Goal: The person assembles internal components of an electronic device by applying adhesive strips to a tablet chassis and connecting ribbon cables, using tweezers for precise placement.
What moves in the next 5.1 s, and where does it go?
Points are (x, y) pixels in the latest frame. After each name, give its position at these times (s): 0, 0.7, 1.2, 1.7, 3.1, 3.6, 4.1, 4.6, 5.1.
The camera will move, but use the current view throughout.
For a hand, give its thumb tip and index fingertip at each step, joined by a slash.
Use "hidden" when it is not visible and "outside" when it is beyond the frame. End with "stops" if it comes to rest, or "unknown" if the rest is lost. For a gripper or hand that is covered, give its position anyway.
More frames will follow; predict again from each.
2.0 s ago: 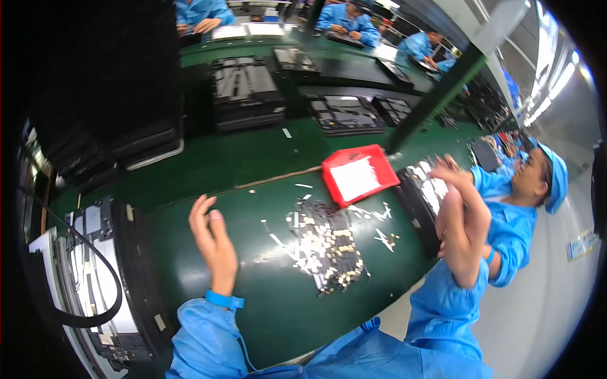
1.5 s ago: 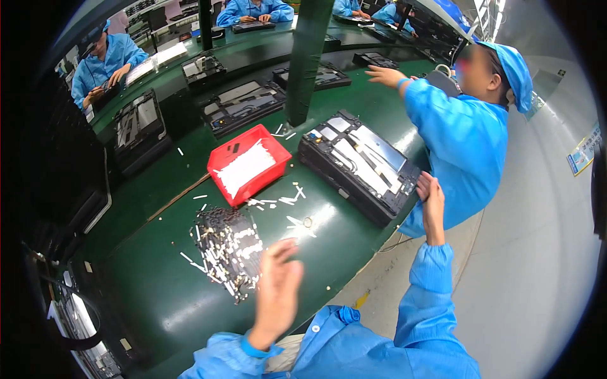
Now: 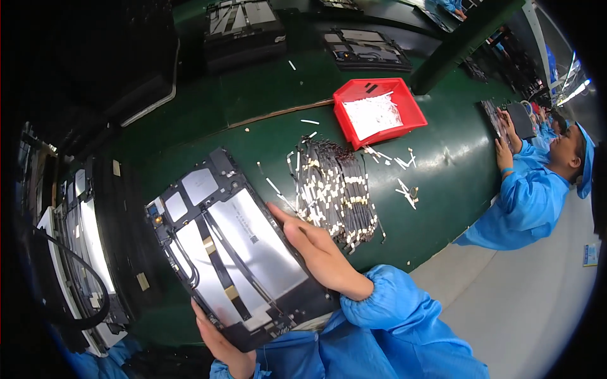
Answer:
black and silver tablet chassis: (237, 248) (241, 241) (227, 241) (227, 246) stops
thin black ribbon cable: hidden hidden (352, 255) (269, 287) (236, 264) (224, 366) (237, 326) (248, 357) hidden
left hand: (192, 325)/(196, 292) (196, 325)/(199, 293) (220, 344)/(213, 314) (224, 354)/(232, 319) (236, 317)/(228, 316) (236, 319)/(228, 317) (244, 339)/(240, 332) (238, 336)/(233, 331) (227, 301)/(216, 298)
right hand: (285, 226)/(272, 206) (346, 234)/(355, 232) (364, 242)/(367, 244) (254, 312)/(251, 305) (243, 317)/(237, 308) (228, 342)/(222, 328) (241, 352)/(227, 339) (290, 308)/(263, 302) (302, 283)/(274, 266)

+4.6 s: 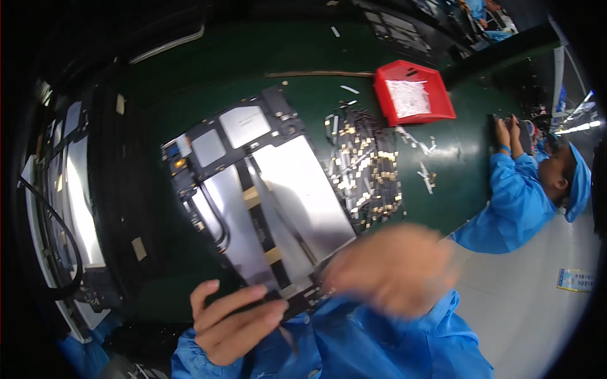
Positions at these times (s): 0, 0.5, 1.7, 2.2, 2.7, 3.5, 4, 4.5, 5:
black and silver tablet chassis: (258, 204) (258, 204) (258, 204) (258, 204) (258, 204) (256, 210) (290, 155) outside outside
thin black ribbon cable: (287, 339) hidden (259, 244) (258, 229) (258, 217) (247, 229) hidden hidden hidden
left hand: (269, 314)/(274, 309) (258, 271)/(248, 268) (261, 238)/(256, 233) (260, 234)/(254, 211) (263, 308)/(251, 233) (196, 243)/(192, 179) (174, 270)/(131, 192) (168, 237)/(147, 169) (152, 229)/(147, 158)
right hand: (364, 277)/(345, 270) (359, 251)/(336, 231) (293, 302)/(275, 286) (289, 298)/(275, 288) (291, 300)/(281, 291) (329, 258)/(349, 207) (386, 176)/(385, 134) outside (364, 13)/(366, 14)

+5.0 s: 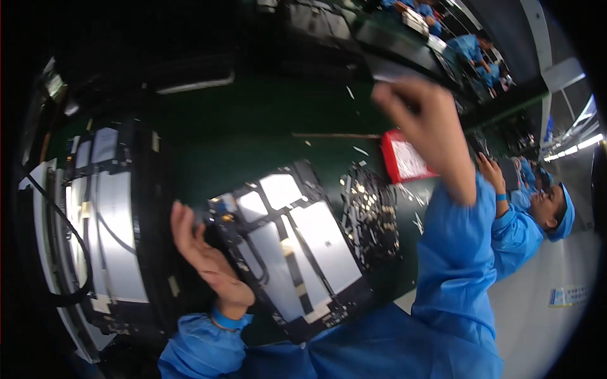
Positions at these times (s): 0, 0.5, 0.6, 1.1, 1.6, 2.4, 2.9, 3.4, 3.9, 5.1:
thin black ribbon cable: hidden hidden (374, 244) (325, 356) (320, 326) (313, 281) (303, 264) (276, 267) (274, 268) (289, 327)
left hand: (200, 277)/(183, 208) (199, 269)/(186, 215) (209, 269)/(200, 222) (353, 375)/(352, 345) (283, 352)/(276, 331) (265, 331)/(274, 328) (280, 320)/(269, 317) (274, 319)/(266, 316) (283, 320)/(271, 319) (289, 343)/(280, 330)
right hand: (383, 98)/(383, 95) (375, 251)/(380, 246) (381, 253)/(386, 250) (376, 370)/(362, 367) (336, 349)/(329, 340) (298, 319)/(299, 311) (299, 319)/(299, 308) (301, 323)/(296, 310) (301, 322)/(296, 311) (308, 344)/(291, 340)

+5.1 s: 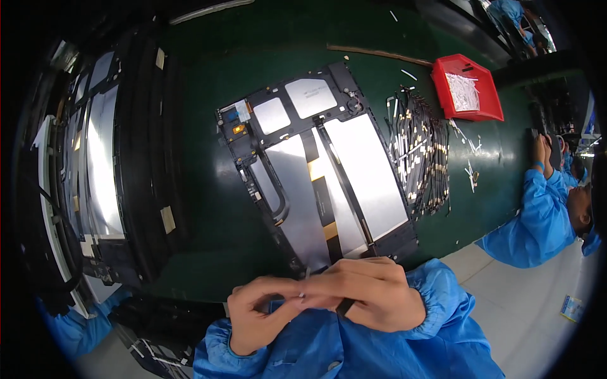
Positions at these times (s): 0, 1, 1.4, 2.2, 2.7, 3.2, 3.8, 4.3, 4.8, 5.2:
black and silver tablet chassis: (318, 172) (318, 172) (318, 172) (318, 172) (318, 172) (318, 172) (318, 172) (316, 180) (349, 126) outside
thin black ribbon cable: (306, 280) (269, 295) (267, 273) (309, 223) (307, 219) (304, 202) (308, 192) (302, 202) hidden hidden
left hand: (304, 301)/(296, 283) (300, 260)/(295, 251) (302, 248)/(300, 238) (309, 217)/(305, 212) (307, 215)/(302, 215) (301, 286)/(294, 215) (303, 216)/(300, 183) (249, 204)/(222, 157) (217, 228)/(201, 174) (222, 214)/(202, 172)
right hand: (327, 305)/(305, 299) (412, 221)/(398, 198) (337, 279)/(323, 264) (336, 282)/(322, 267) (335, 283)/(322, 266) (331, 280)/(324, 268) (320, 304)/(320, 248) (384, 212)/(410, 164) (445, 153)/(439, 113) outside

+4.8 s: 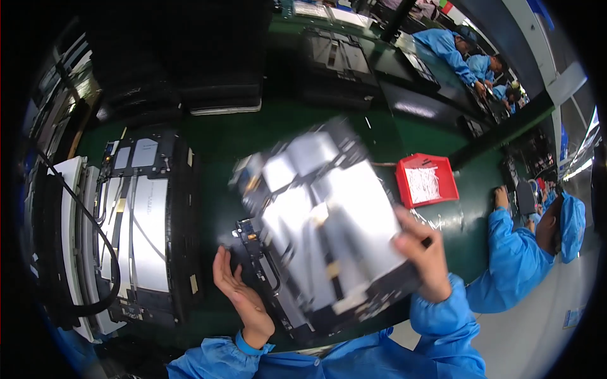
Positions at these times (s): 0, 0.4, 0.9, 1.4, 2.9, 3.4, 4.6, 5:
black and silver tablet chassis: (324, 226) (351, 43) (345, 50) (345, 50) hidden hidden hidden hidden
thin black ribbon cable: hidden hidden hidden hidden (336, 307) (312, 280) (293, 280) (287, 280)
left hand: (229, 293)/(215, 252) (234, 283)/(215, 251) (244, 279)/(236, 250) (229, 277)/(225, 247) (290, 351)/(285, 331) (281, 351)/(288, 340) (280, 326)/(273, 316) (283, 327)/(273, 313)
right hand: (393, 241)/(392, 210) (390, 48)/(386, 50) (387, 49)/(390, 49) (371, 262)/(384, 261) (314, 327)/(313, 318) (301, 324)/(305, 319) (302, 326)/(301, 317) (300, 326)/(299, 319)

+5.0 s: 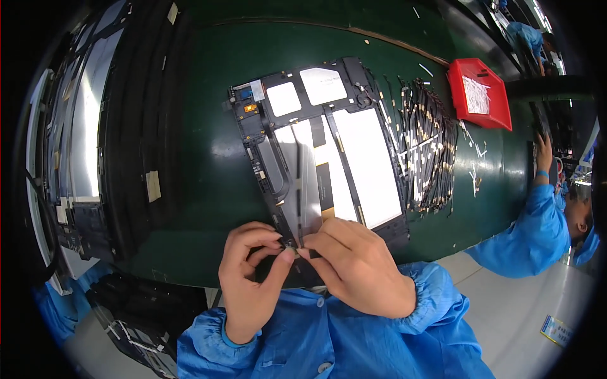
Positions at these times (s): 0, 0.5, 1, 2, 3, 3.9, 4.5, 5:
thin black ribbon cable: (300, 185) (288, 281) (297, 307) (270, 230) (310, 206) (307, 184) (304, 180) (307, 186)
left hand: (289, 255)/(276, 234) (284, 289)/(283, 278) (297, 276)/(294, 255) (299, 226)/(293, 214) (314, 204)/(312, 195) (314, 248)/(302, 176) (311, 215)/(300, 155) (243, 194)/(218, 138)
right hand: (312, 256)/(312, 245) (299, 267)/(301, 255) (316, 283)/(311, 270) (330, 265)/(322, 247) (330, 266)/(315, 247) (327, 263)/(317, 249) (306, 281)/(309, 231) (379, 206)/(407, 168)

